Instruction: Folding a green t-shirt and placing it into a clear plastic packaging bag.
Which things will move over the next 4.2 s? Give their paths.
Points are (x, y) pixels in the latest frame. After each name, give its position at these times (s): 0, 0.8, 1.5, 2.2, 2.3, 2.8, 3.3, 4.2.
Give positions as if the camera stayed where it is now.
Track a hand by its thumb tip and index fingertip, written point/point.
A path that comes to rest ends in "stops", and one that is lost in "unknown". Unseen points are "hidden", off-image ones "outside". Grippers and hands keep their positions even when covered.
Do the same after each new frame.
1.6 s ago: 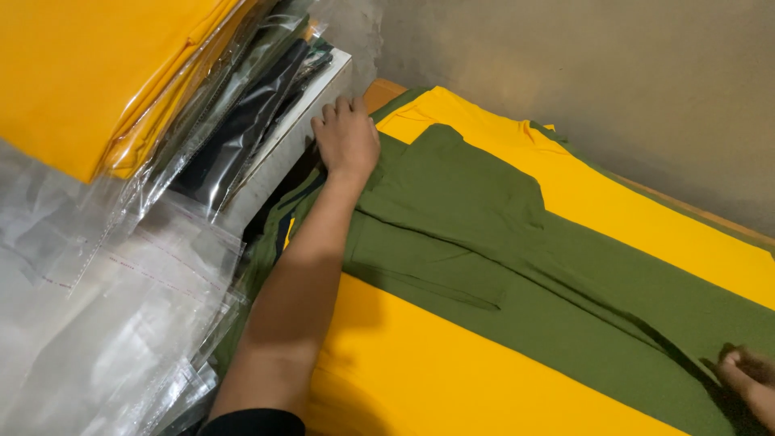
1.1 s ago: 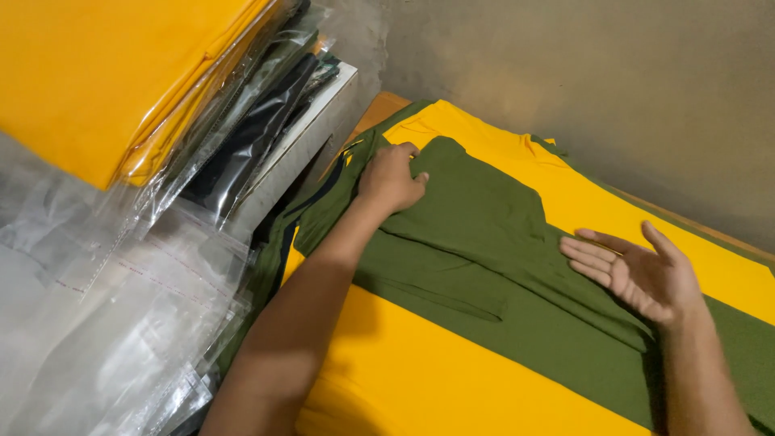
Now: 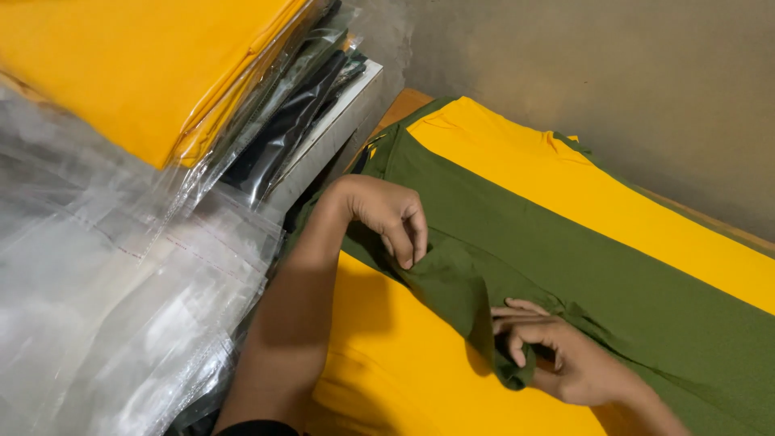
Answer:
green t-shirt: (557, 288) (550, 293) (551, 292) (571, 306) (567, 306) (575, 307) (585, 303) (564, 307)
left hand: (407, 262)/(416, 263) (443, 165)/(444, 170) (405, 155)/(409, 165) (523, 262)/(526, 245) (524, 269)/(529, 244) (527, 292)/(536, 244) (561, 314)/(563, 305) (562, 317)/(564, 315)
right hand: (516, 363)/(528, 365) (417, 393)/(420, 360) (383, 364)/(366, 362) (487, 400)/(467, 372) (492, 404)/(484, 374) (534, 408)/(512, 401) (665, 399)/(674, 387) outside

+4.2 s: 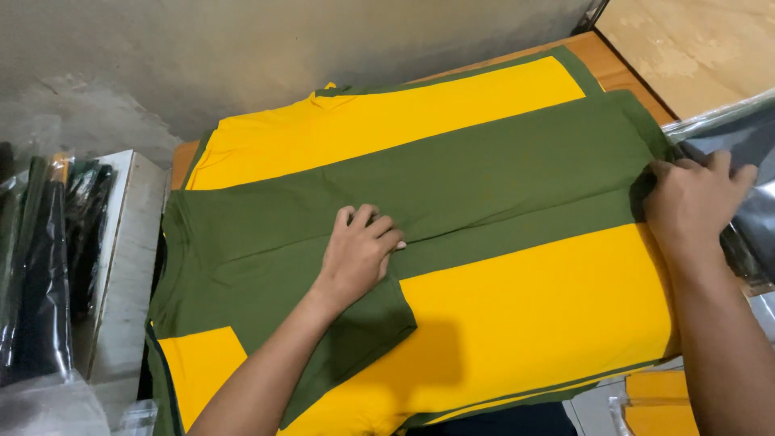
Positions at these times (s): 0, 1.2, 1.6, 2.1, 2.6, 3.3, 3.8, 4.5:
left hand: (399, 240)/(398, 237) (401, 256)/(395, 250) (383, 252)/(389, 248) (260, 199)/(221, 186) (294, 215)/(283, 187) (375, 255)/(393, 252) (326, 210)/(312, 184) (187, 209)/(154, 199)
right hand: (669, 186)/(653, 171) (564, 103)/(611, 93) (558, 123)/(606, 103) (558, 158)/(599, 126) (551, 163)/(599, 129) (543, 170)/(594, 127) (546, 170)/(596, 127) (557, 172)/(598, 135)

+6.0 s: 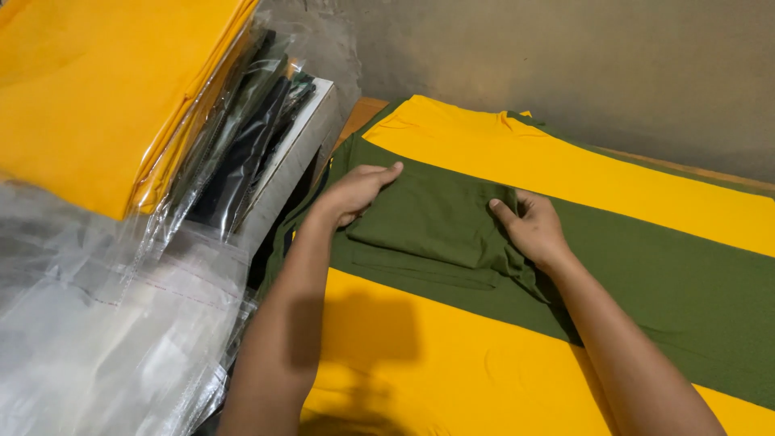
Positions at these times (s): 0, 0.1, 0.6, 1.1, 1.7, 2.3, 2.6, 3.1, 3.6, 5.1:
green t-shirt: (533, 260) (533, 259) (536, 258) (536, 259) (536, 259) (539, 259) (544, 258) (561, 266) (548, 265) (562, 267)
left hand: (396, 160)/(403, 183) (401, 167)/(402, 183) (402, 177)/(396, 161) (398, 191)/(381, 171) (479, 276)/(485, 255) (362, 242)/(376, 231) (423, 215)/(439, 209) (504, 273)/(499, 221) (543, 360)/(560, 295) (553, 364)/(558, 307)
right hand: (497, 204)/(493, 211) (502, 206)/(499, 208) (514, 208)/(523, 188) (505, 250)/(506, 217) (523, 276)/(516, 241) (524, 286)/(513, 257) (514, 262)/(513, 242) (589, 254)/(603, 225) (761, 268)/(768, 248) outside

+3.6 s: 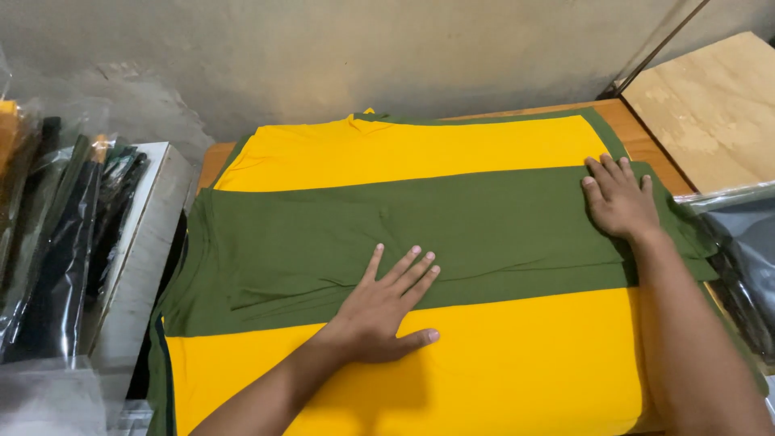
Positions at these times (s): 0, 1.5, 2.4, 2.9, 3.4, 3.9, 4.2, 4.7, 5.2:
green t-shirt: (430, 242) (440, 240) (427, 242) (384, 248) (385, 247) (383, 246) (382, 247) (383, 250) (369, 254)
left hand: (440, 335)/(439, 268) (448, 336)/(439, 280) (462, 319)/(466, 285) (494, 184)/(466, 198) (476, 210)/(451, 179) (490, 247)/(468, 182) (497, 202)/(488, 177) (492, 209)/(472, 182) (512, 275)/(502, 233)
right hand: (586, 178)/(589, 158) (650, 184)/(659, 183) (592, 180)/(585, 172) (490, 218)/(487, 194) (484, 211)/(487, 176) (477, 223)/(481, 178) (481, 222)/(481, 182) (510, 195)/(521, 170) (540, 250)/(554, 221)

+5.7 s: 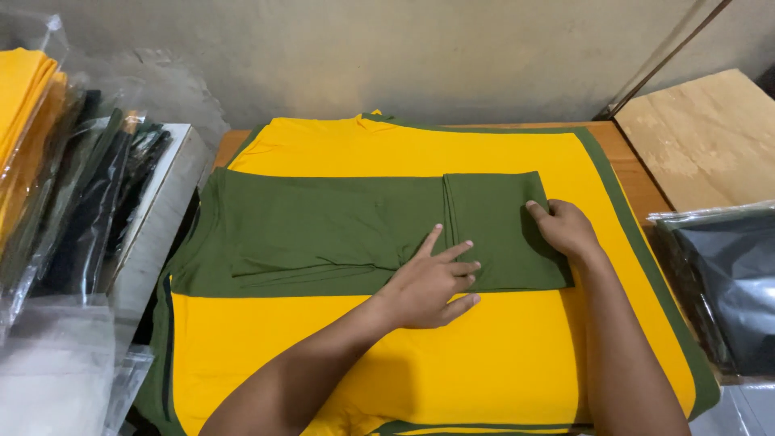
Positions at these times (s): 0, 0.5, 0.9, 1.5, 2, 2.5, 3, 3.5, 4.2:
green t-shirt: (381, 234) (395, 233) (458, 236) (449, 233) (425, 236) (393, 230) (361, 233) (353, 233) (351, 238)
left hand: (477, 299)/(470, 283) (398, 220)/(395, 192) (317, 192)/(301, 173) (265, 191)/(271, 176) (384, 187)/(391, 177) (387, 189)/(395, 193) (304, 204)/(291, 202) (272, 221)/(258, 202) (338, 201)/(308, 180)
right hand: (530, 201)/(540, 211) (556, 195)/(567, 198) (614, 201)/(613, 208) (610, 219)/(608, 216) (538, 203)/(540, 178) (387, 216)/(386, 187) (365, 250)/(373, 200) (331, 261)/(345, 202) (367, 217)/(393, 181)

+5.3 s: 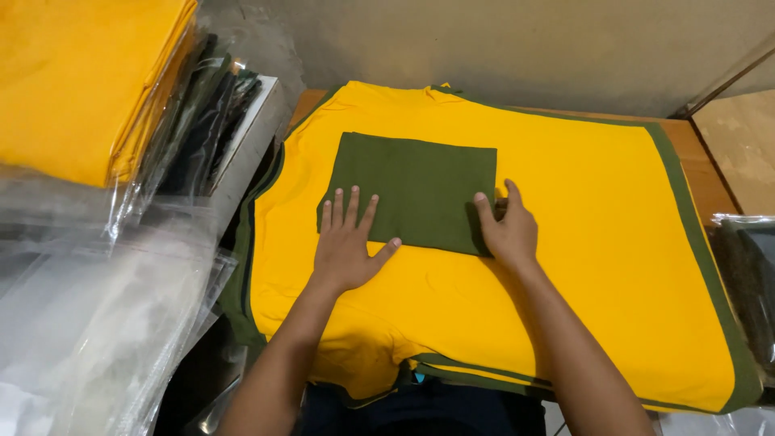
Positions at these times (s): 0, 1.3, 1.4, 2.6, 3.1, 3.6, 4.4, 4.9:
green t-shirt: (414, 194) (589, 240) (572, 215) (537, 207) (537, 220) (535, 222) (528, 225) (529, 225)
left hand: (402, 240)/(374, 200) (512, 296)/(501, 298) (503, 267)/(488, 293) (473, 230)/(485, 233) (467, 240)/(451, 241) (462, 239)/(454, 251) (533, 183)/(523, 162) (517, 166)/(490, 143)
right hand: (478, 197)/(503, 185) (657, 209)/(617, 183) (615, 162)/(581, 167) (608, 214)/(608, 201) (602, 290)/(602, 316) (607, 298)/(596, 330) (538, 175)/(560, 159) (572, 181)/(591, 179)

